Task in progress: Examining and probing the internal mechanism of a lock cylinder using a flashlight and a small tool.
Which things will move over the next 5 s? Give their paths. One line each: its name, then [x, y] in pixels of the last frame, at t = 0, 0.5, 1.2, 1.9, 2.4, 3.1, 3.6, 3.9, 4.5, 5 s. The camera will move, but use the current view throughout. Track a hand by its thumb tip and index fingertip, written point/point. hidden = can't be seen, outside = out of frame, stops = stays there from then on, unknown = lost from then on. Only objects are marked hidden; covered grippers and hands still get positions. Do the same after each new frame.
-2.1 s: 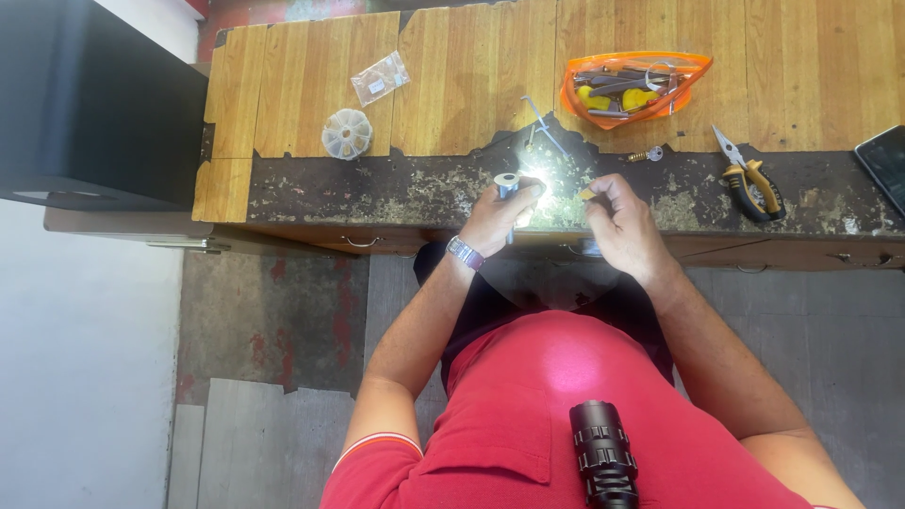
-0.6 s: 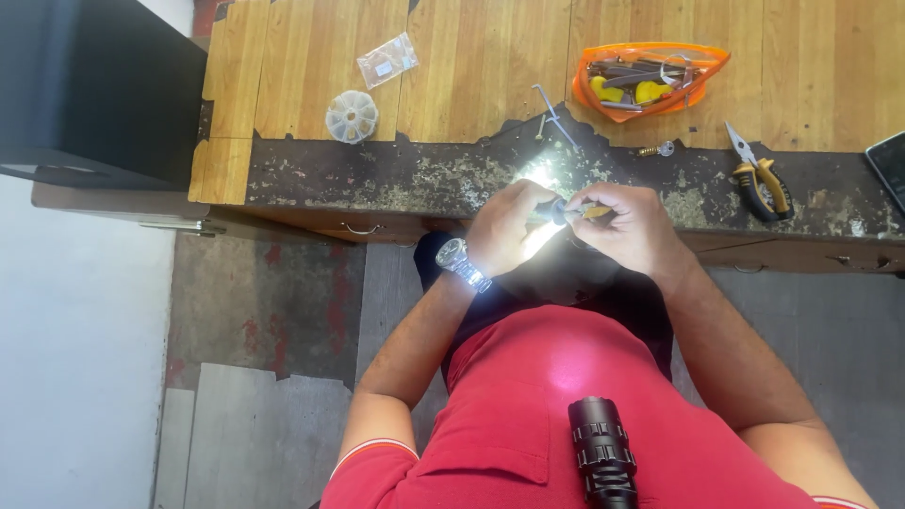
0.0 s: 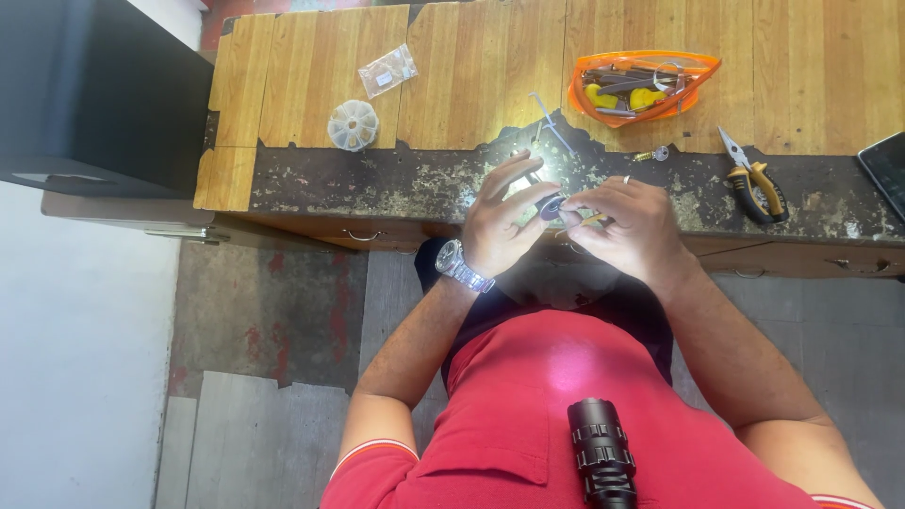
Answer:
metal lock cylinder: [542, 194] [539, 187] [543, 186] [547, 149] [523, 208] [521, 201] [521, 166] [530, 165] [531, 169] [529, 182]
small pick tool with yellow-brown handle: [590, 221] [575, 235] [615, 234] [665, 234] [604, 241] [617, 230] [607, 178] [604, 182] [605, 183] [601, 192]
left hand: [550, 204]/[560, 187] [541, 198]/[565, 188] [555, 199]/[564, 188] [566, 169]/[569, 153] [531, 219]/[538, 204] [529, 214]/[536, 200] [540, 185]/[543, 170] [550, 184]/[552, 169] [548, 188]/[554, 172] [543, 252]/[517, 121]
right hand: [565, 210]/[563, 207] [568, 210]/[567, 216] [584, 220]/[600, 195] [638, 226]/[622, 212] [592, 241]/[573, 232] [586, 223]/[572, 219] [592, 177]/[562, 175] [575, 188]/[560, 170] [553, 201]/[549, 194] [552, 208]/[546, 204]

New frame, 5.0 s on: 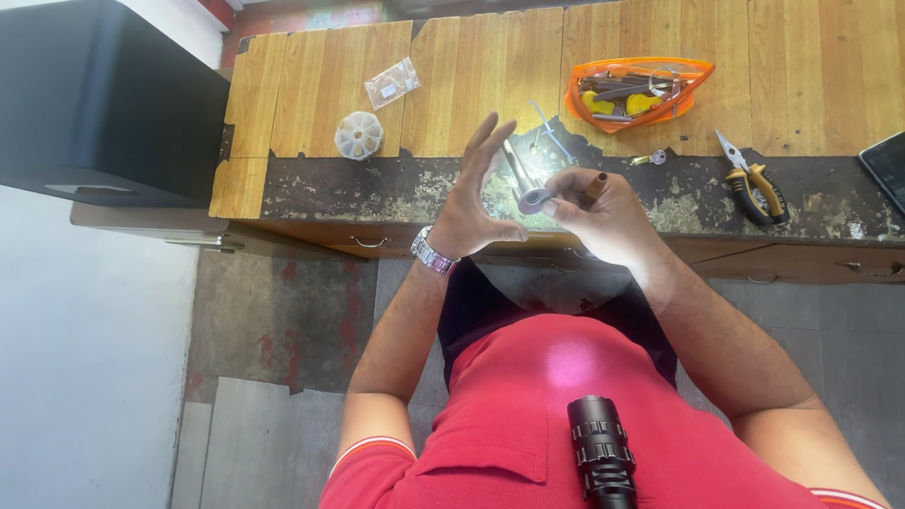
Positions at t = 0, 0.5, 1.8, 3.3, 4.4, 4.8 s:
metal lock cylinder: [523, 181] [518, 189] [520, 226] [527, 211] [524, 208] [518, 198]
small pick tool with yellow-brown handle: [594, 189] [586, 197] [607, 226] [592, 239] [598, 238] [602, 246]
left hand: [535, 248]/[509, 122] [539, 226]/[520, 139] [532, 258]/[513, 187] [541, 245]/[518, 162] [540, 244]/[515, 159] [535, 233]/[503, 150]
right hand: [546, 206]/[541, 203] [539, 211]/[534, 206] [612, 236]/[584, 250] [573, 230]/[567, 224] [574, 227]/[568, 223] [577, 235]/[565, 229]

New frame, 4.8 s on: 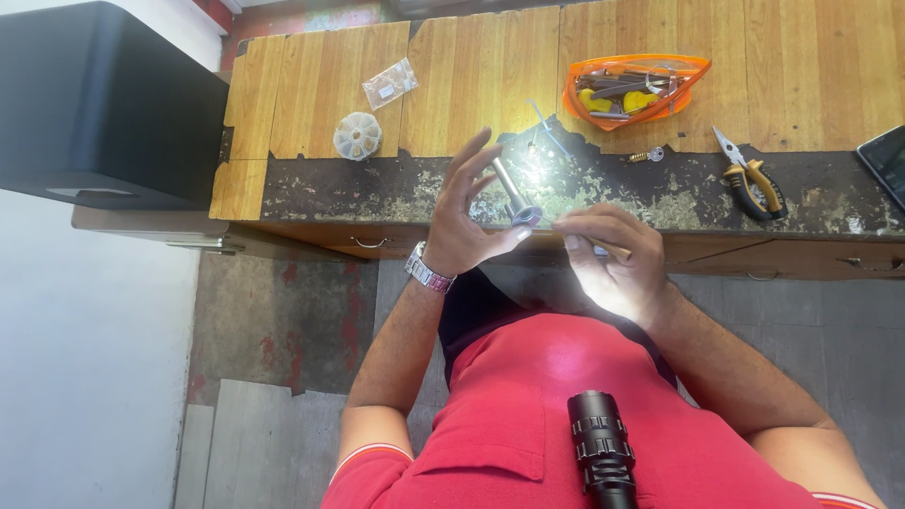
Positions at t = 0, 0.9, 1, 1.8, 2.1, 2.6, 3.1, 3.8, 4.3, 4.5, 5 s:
metal lock cylinder: [515, 197] [530, 188] stops
small pick tool with yellow-brown handle: [598, 243] [614, 250] [610, 255] [585, 259] stops
left hand: [531, 232]/[498, 149] [539, 218]/[516, 142] stops
right hand: [574, 233]/[561, 228] [590, 230]/[575, 228] [586, 232]/[573, 236] [566, 235]/[555, 241] [563, 231]/[549, 238] stops

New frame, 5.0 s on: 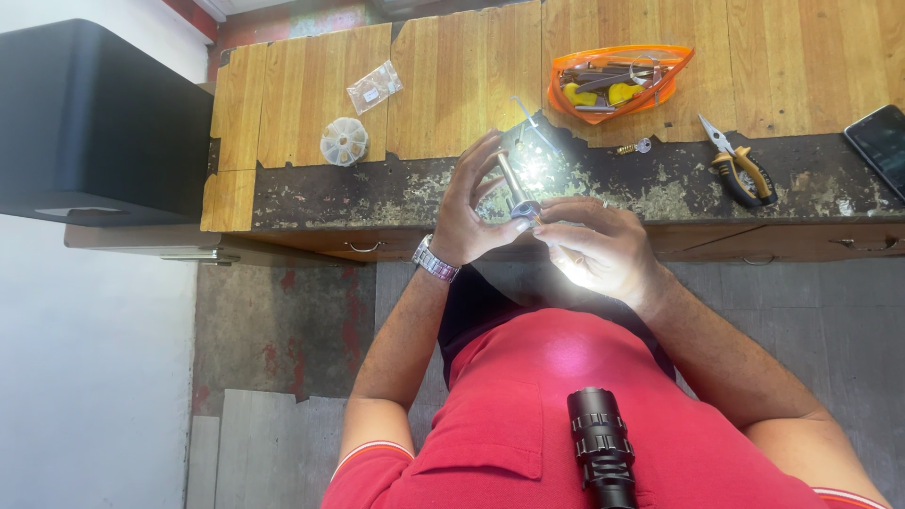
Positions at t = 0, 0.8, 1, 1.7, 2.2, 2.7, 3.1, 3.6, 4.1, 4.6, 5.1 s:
metal lock cylinder: [516, 191] [515, 191] [515, 191] [515, 193] [515, 195] [516, 197] [517, 199] [518, 203] [516, 204] [513, 212] [535, 232]
small pick tool with yellow-brown handle: [573, 256] [573, 257] [573, 257] [593, 262] [576, 267] [571, 265] [569, 267] [562, 274] [562, 272] [562, 270] [582, 286]
left hand: [528, 223]/[494, 141] [527, 224]/[491, 141] [527, 224]/[491, 142] [527, 227]/[492, 142] [527, 229]/[491, 143] [530, 232]/[493, 145] [531, 233]/[494, 146] [531, 238]/[492, 150] [531, 239]/[490, 151] [527, 247]/[490, 163] [540, 261]/[511, 180]
right hand: [552, 229]/[533, 237] [551, 230]/[532, 237] [550, 232]/[532, 238] [568, 238]/[555, 245] [554, 242]/[541, 251] [549, 239]/[531, 247] [548, 241]/[530, 252] [544, 251]/[531, 264] [543, 251]/[527, 264] [547, 255]/[530, 266] [564, 276]/[551, 279]

